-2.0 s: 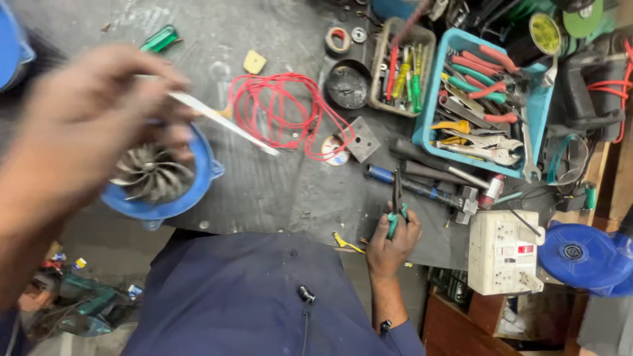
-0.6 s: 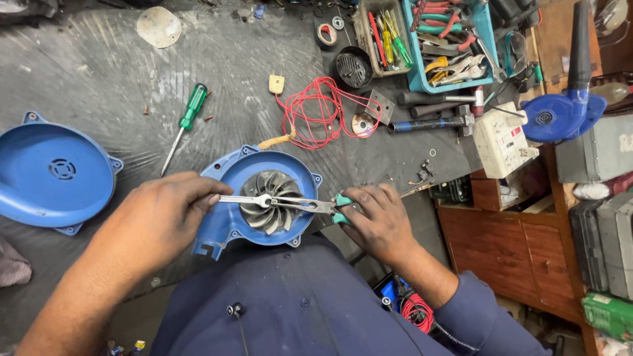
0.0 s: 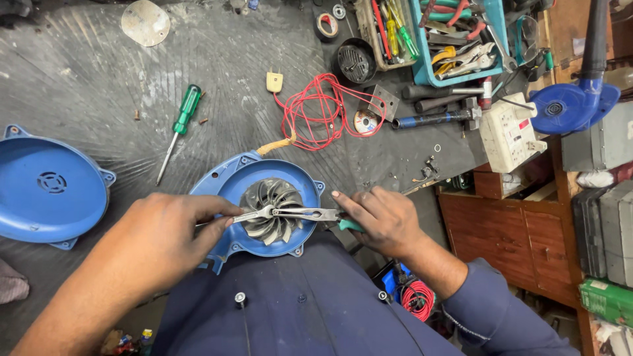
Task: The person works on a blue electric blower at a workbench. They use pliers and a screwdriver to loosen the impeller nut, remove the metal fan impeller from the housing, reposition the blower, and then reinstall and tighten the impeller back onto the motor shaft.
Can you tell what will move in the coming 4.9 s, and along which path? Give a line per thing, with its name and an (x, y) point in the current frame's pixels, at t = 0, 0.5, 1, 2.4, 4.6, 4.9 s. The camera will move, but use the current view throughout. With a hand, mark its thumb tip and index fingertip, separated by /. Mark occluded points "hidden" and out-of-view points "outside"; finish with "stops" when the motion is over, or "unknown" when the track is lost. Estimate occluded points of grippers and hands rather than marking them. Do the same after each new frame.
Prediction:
small silver wrench: (242, 217) (249, 203) (247, 218) (242, 208) (154, 282) (148, 288)
teal-handled long-nose pliers: (324, 215) (319, 210) (321, 214) (309, 172) (470, 10) (470, 10)
left hand: (231, 226)/(232, 215) (246, 205)/(233, 188) (244, 223)/(228, 217) (243, 222)/(230, 208) (188, 306)/(161, 304) (201, 305)/(168, 312)
right hand: (346, 220)/(334, 194) (335, 230)/(327, 190) (337, 224)/(326, 199) (329, 152)/(327, 144) unknown

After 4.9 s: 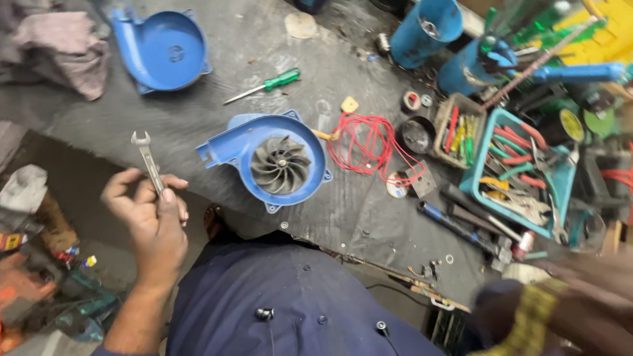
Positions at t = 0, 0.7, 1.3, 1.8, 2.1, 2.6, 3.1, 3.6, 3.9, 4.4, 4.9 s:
small silver wrench: (151, 168) (250, 224) (190, 138) (310, 181) (356, 187) (345, 190) stops
large long green-handled screwdriver: hidden hidden hidden hidden hidden hidden hidden (422, 194) (412, 205) (432, 205) (234, 127)
yellow strip: hidden (256, 226) (164, 115) stops
left hand: (174, 191)/(152, 172) (248, 228)/(252, 225) (167, 137)/(174, 119) (266, 101)/(280, 83) (263, 101)/(271, 89) (252, 68)/(256, 58) (286, 94)/(268, 73) (429, 71)/(425, 68) (554, 39)/(556, 24) (447, 221)/(434, 210) (251, 123)/(249, 89)

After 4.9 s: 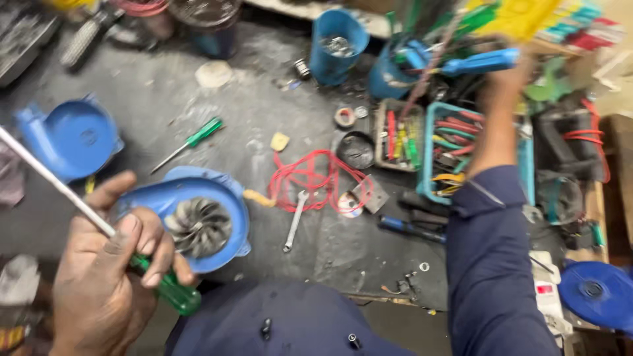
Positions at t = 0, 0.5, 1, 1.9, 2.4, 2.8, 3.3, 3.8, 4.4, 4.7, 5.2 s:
large long green-handled screwdriver: (99, 222) (51, 283) (57, 206) (83, 190) (78, 193) (79, 197) (86, 204) (91, 196) (93, 198) (101, 180) (110, 188)
thin long green-handled screwdriver: hidden (505, 188) (287, 232) (286, 235) (274, 219) (279, 218) (281, 261) (264, 268) (286, 244) (207, 231) (228, 216)
left hand: (114, 215)/(114, 177) (13, 306)/(29, 276) outside/(32, 188) (28, 204)/(100, 174) (56, 205)/(104, 176) (50, 211)/(109, 194) (50, 194)/(91, 182) (53, 184)/(87, 175) (54, 186)/(81, 177) (53, 162)/(85, 158) (70, 177)/(90, 169)
right hand: (471, 21)/(479, 6) (469, 197)/(480, 178) (297, 244)/(305, 234) (296, 244)/(306, 241) (281, 231)/(294, 228) (290, 224)/(305, 221) (292, 271)/(303, 267) (272, 282)/(281, 279) (251, 267)/(276, 270) (211, 253)/(222, 241) (234, 229)/(237, 220)

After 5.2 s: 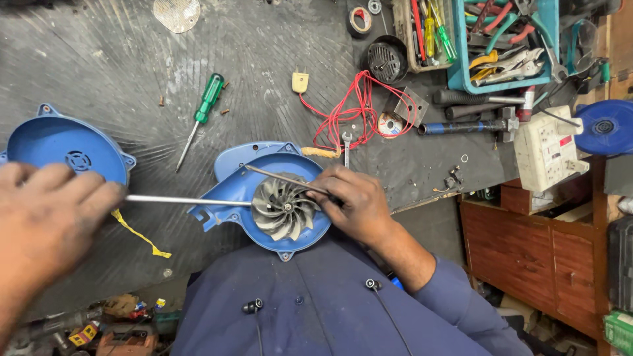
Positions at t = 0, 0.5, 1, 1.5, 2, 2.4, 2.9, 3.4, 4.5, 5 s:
large long green-handled screwdriver: (143, 199) (146, 208) (106, 222) (175, 188) stops
thin long green-handled screwdriver: (300, 184) (299, 185) (328, 202) (356, 158) (347, 175) (347, 174) (347, 174) (345, 175) (294, 145) (294, 145)
left hand: (102, 208)/(117, 190) (111, 226)/(122, 207) (100, 260)/(84, 241) (201, 311)/(188, 281) (234, 315)/(228, 283) (234, 318)/(229, 281) (222, 263)/(217, 227) (228, 263)/(220, 240) (264, 228)/(269, 205) (256, 224)/(266, 207)
right hand: (311, 194)/(312, 186) (312, 196)/(310, 187) (325, 206)/(327, 194) (349, 186)/(345, 185) (346, 202)/(343, 196) (345, 202)/(342, 196) (338, 201)/(335, 195) (334, 205)/(335, 190) (305, 204)/(310, 192) (305, 203)/(306, 193)

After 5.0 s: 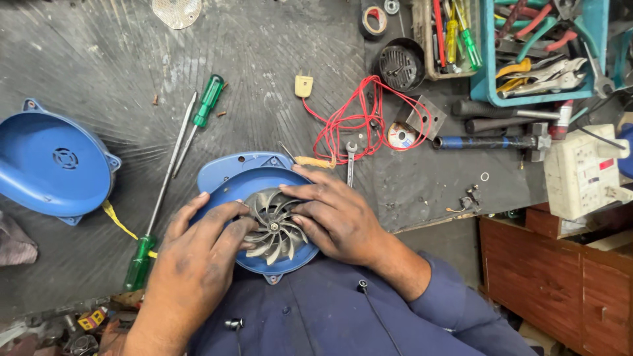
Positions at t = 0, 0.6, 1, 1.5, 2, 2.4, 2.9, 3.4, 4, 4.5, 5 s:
blue blower body with metal impeller: (264, 216) (264, 218) (264, 216) (265, 216) (266, 212) (266, 191) (265, 186) (264, 186) (265, 185) (265, 186) (268, 197)
left hand: (238, 241)/(250, 223) (242, 247)/(251, 224) (238, 244)/(251, 222) (241, 241)/(253, 220) (246, 235)/(252, 215) (246, 215)/(245, 194) (245, 209)/(242, 190) (245, 209)/(241, 189) (245, 208)/(243, 189) (246, 210)/(243, 190) (246, 219)/(248, 201)
right hand: (296, 220)/(297, 210) (298, 222)/(299, 211) (299, 221)/(301, 210) (299, 220)/(303, 210) (299, 216)/(300, 204) (294, 189)/(292, 179) (291, 184)/(290, 176) (290, 183)/(291, 175) (292, 182)/(290, 174) (292, 184)/(290, 176) (297, 196)/(296, 186)

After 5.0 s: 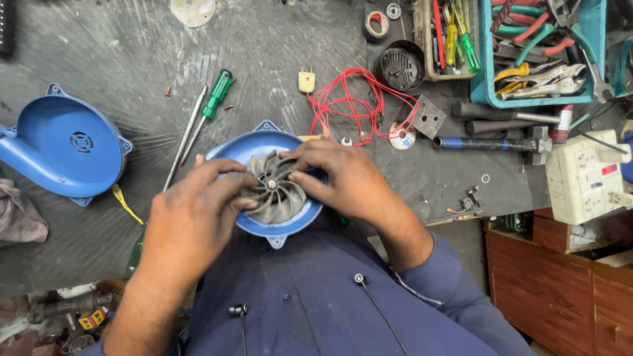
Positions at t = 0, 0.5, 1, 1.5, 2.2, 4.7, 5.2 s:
blue blower body with metal impeller: (269, 184) (267, 204) (275, 208) (271, 198) (273, 205) (278, 199) (284, 201)
left hand: (247, 200)/(249, 182) (245, 228)/(255, 205) (257, 229)/(262, 211) (272, 231)/(260, 186) (309, 242)/(272, 191) unknown
right hand: (297, 182)/(296, 173) (301, 209)/(298, 192) (307, 210)/(307, 205) (303, 209)/(305, 202) (304, 179)/(283, 156) (317, 173)/(304, 152) (325, 177)/(316, 162)

